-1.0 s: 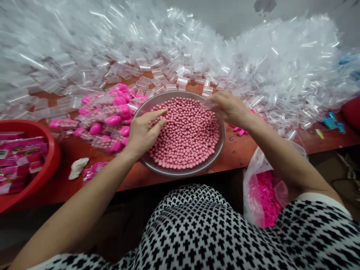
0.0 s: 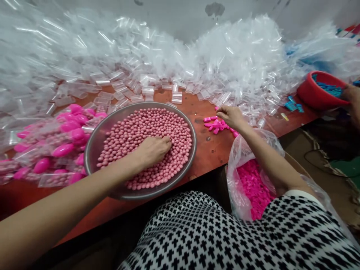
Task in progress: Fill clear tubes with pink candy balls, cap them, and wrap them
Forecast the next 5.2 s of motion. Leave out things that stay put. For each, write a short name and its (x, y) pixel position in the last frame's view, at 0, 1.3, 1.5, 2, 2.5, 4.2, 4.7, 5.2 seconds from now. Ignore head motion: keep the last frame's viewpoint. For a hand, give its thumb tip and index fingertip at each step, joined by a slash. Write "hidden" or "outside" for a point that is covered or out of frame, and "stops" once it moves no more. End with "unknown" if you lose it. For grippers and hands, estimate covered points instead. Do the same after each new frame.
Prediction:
clear plastic tube: (167, 142) (165, 145) (163, 145) (159, 143) (157, 145) hidden hidden hidden
pink plastic cap: hidden (174, 143) (173, 142) (166, 138) (164, 140) hidden hidden hidden
clear plastic tube: hidden hidden hidden hidden hidden hidden (200, 110) (180, 129)
clear plastic tube: hidden hidden hidden hidden hidden hidden (206, 101) (187, 118)
left hand: (163, 147)/(166, 151) (168, 148)/(173, 140) (166, 146)/(171, 139) (164, 145)/(170, 138) (162, 144)/(168, 138) (94, 128)/(99, 115) (178, 131)/(181, 122) (180, 140)/(177, 141)
right hand: (217, 114)/(215, 114) (174, 153)/(166, 142) (172, 150)/(166, 141) (167, 144)/(167, 139) (166, 148)/(163, 138) unknown

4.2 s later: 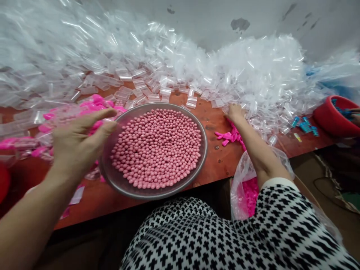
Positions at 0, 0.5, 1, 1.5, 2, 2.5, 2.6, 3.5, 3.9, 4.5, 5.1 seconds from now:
clear plastic tube: hidden (217, 119) (198, 136) (151, 252) outside (129, 155) (145, 150) (175, 150) stops
clear plastic tube: hidden (225, 111) (206, 123) (178, 226) (205, 155) (216, 128) (209, 124) (196, 111) stops
left hand: (119, 123)/(124, 111) (194, 137)/(197, 129) (197, 147)/(193, 147) outside/(166, 235) unknown

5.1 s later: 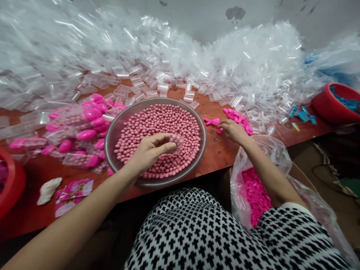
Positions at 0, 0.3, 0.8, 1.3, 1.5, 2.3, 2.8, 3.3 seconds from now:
clear plastic tube: (175, 142) (174, 140) (170, 140) (164, 136) (160, 134) (166, 135) (165, 144) (159, 139)
pink plastic cap: hidden (223, 122) (185, 141) (179, 136) (181, 130) (180, 125) (171, 142) (171, 130)
left hand: (180, 144)/(180, 140) (177, 144)/(180, 139) (171, 140)/(176, 134) (165, 134)/(169, 128) (162, 133)/(167, 127) (167, 136)/(174, 129) (170, 145)/(178, 139) (162, 135)/(170, 128)
right hand: (224, 129)/(219, 127) (222, 123)/(221, 122) (186, 146)/(177, 138) (174, 133)/(179, 125) (174, 129)/(177, 120) (175, 129)/(172, 116) (173, 146)/(170, 145) (183, 147)/(177, 125)

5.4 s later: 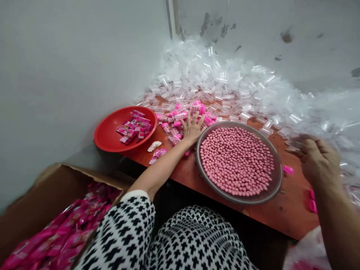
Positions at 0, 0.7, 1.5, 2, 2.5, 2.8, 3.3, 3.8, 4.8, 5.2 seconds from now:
clear plastic tube: (295, 145) (262, 156) (266, 162) (259, 165) (257, 166) (258, 164) (260, 166) (254, 166) (255, 163) (251, 164)
pink plastic cap: hidden hidden hidden hidden (281, 190) (280, 193) (269, 165) (267, 170) (270, 164) (261, 166)
left hand: (206, 127)/(204, 116) (265, 159)/(261, 154) (272, 166)/(264, 161) (266, 168)/(260, 162) (262, 169)/(257, 162) (263, 168)/(259, 162) (265, 171)/(264, 166) (258, 169)/(257, 168) (257, 165)/(259, 163) (255, 167)/(259, 165)
right hand: (303, 139)/(298, 138) (270, 164)/(265, 158) (277, 160)/(276, 160) (286, 172)/(284, 173) (291, 193)/(278, 184) (280, 195)/(275, 191) (266, 166)/(263, 158) (260, 176)/(254, 163) (266, 164)/(267, 152) (261, 172)/(253, 160)

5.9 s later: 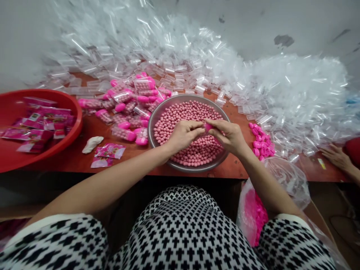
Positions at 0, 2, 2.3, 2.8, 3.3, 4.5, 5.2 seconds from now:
pink plastic cap: (208, 127) (165, 93) hidden hidden hidden hidden hidden
clear plastic tube: (220, 102) (220, 102) (219, 103) (230, 102) hidden (219, 130) (219, 130)
pink plastic cap: (238, 133) (238, 133) (238, 133) (238, 133) (238, 133) (235, 139) (249, 125)
left hand: (208, 131)/(210, 132) (175, 97)/(173, 89) (201, 113)/(202, 106) (218, 111)/(219, 101) (199, 127)/(196, 130) (220, 135)/(222, 129) (222, 129)/(222, 127)
right hand: (209, 131)/(203, 121) (234, 126)/(234, 122) (222, 106)/(219, 102) (228, 105)/(225, 103) (244, 126)/(241, 125) (236, 145)/(240, 146) (244, 133)/(243, 128)

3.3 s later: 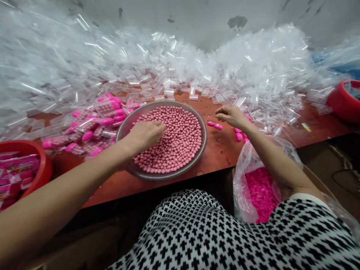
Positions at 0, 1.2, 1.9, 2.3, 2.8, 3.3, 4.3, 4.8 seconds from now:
clear plastic tube: hidden (177, 130) (173, 131) (172, 135) (170, 133) (168, 135) (164, 132) (163, 136)
pink plastic cap: (215, 125) (215, 130) (208, 115) (182, 120) (181, 121) (177, 126) (177, 123) (176, 129)
left hand: (168, 131)/(166, 135) (184, 135)/(187, 127) (179, 129)/(185, 125) (183, 137)/(188, 134) (181, 134)/(186, 131) (182, 137)/(186, 137) (179, 135)/(185, 131) (176, 136)/(180, 142)
right hand: (216, 116)/(214, 115) (218, 135)/(222, 135) (207, 125)/(208, 119) (184, 136)/(185, 126) (182, 136)/(183, 128) (182, 136)/(187, 134) (176, 135)/(185, 133) (179, 136)/(186, 136)

